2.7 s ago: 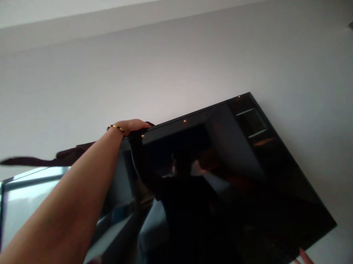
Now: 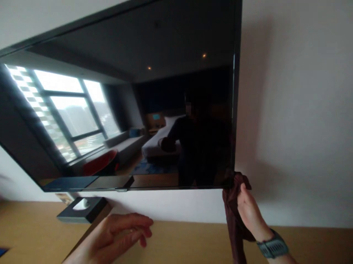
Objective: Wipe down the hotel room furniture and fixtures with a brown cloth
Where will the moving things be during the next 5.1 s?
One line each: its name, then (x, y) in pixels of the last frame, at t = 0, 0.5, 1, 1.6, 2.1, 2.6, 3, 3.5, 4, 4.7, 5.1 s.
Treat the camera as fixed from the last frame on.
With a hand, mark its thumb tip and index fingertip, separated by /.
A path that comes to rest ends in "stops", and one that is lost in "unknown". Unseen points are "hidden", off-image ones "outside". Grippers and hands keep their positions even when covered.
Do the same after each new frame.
brown cloth: (234, 209) outside outside outside outside (9, 256) (22, 238) (55, 243) (41, 238) (5, 251) (2, 254)
black tissue box: (83, 210) (83, 210) (83, 210) (83, 210) (58, 236) (45, 236) (51, 237) (52, 241) (43, 247) (43, 225) (59, 227)
stack of white tissues: (82, 204) (82, 204) (82, 204) (82, 204) (57, 233) (47, 233) (51, 236) (51, 240) (44, 245) (49, 226) (66, 225)
left hand: (136, 230)/(147, 224) outside unknown

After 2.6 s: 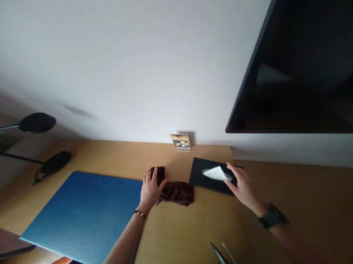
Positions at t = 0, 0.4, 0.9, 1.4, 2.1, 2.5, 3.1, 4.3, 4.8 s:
brown cloth: (170, 191) (168, 176) (247, 184) (197, 176) (168, 188) stops
black tissue box: (216, 176) (218, 177) (214, 180) (225, 186) (213, 167) (216, 167) (218, 168) (220, 164) (220, 164)
stack of white tissues: (216, 174) (217, 176) (212, 179) (219, 185) (213, 167) (214, 165) (216, 165) (212, 173) (222, 202)
left hand: (165, 181)/(162, 171) (166, 173)/(167, 172) (244, 193)/(245, 194) (193, 195)/(199, 188) (173, 193)/(173, 180) (193, 173)/(200, 163) (200, 177)/(202, 165) (196, 161)/(191, 157) (201, 200)/(200, 192)
right hand: (227, 181)/(227, 166) (218, 187)/(215, 178) (218, 198)/(216, 189) (215, 197)/(216, 186) (221, 178)/(226, 163) (231, 189)/(243, 172) (234, 187)/(238, 180) (222, 175)/(229, 171) (233, 210)/(231, 204)

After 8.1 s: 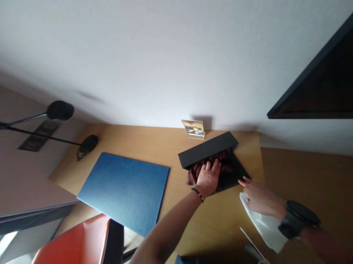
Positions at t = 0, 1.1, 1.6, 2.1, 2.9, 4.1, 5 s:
brown cloth: (206, 169) (190, 189) (139, 190) (142, 188) stops
black tissue box: (215, 163) (213, 164) (209, 163) (209, 163) (209, 163) (213, 168) (220, 174)
stack of white tissues: (265, 224) (266, 229) (233, 191) (214, 178) (216, 180) (214, 175) (218, 173)
left hand: (217, 174)/(221, 162) (198, 201)/(207, 193) (162, 193)/(165, 182) (203, 189)/(203, 173) (204, 201)/(209, 187) (193, 166)/(188, 155) (198, 184)/(200, 175)
right hand: (247, 197)/(241, 189) (250, 202)/(240, 188) (247, 183)/(242, 184) unknown

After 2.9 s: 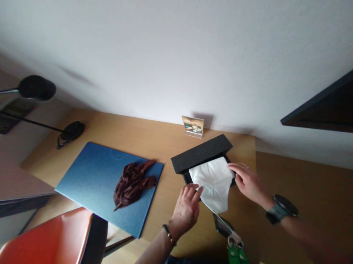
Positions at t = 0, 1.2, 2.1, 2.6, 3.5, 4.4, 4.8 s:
black tissue box: (204, 161) (210, 169) (215, 176) (218, 180) stops
stack of white tissues: (212, 182) (212, 177) (215, 175) (225, 182) (216, 181) stops
left hand: (197, 202)/(203, 188) (191, 166)/(187, 154) (193, 184)/(195, 175) (218, 179)/(217, 179) (212, 188)/(211, 185) (204, 180)/(207, 182) (200, 180)/(207, 177)
right hand: (236, 175)/(226, 166) (237, 171)/(234, 165) (226, 189)/(221, 179) (229, 184)/(224, 181) (221, 181)/(218, 183) (222, 179)/(217, 177) (222, 178)/(216, 173)

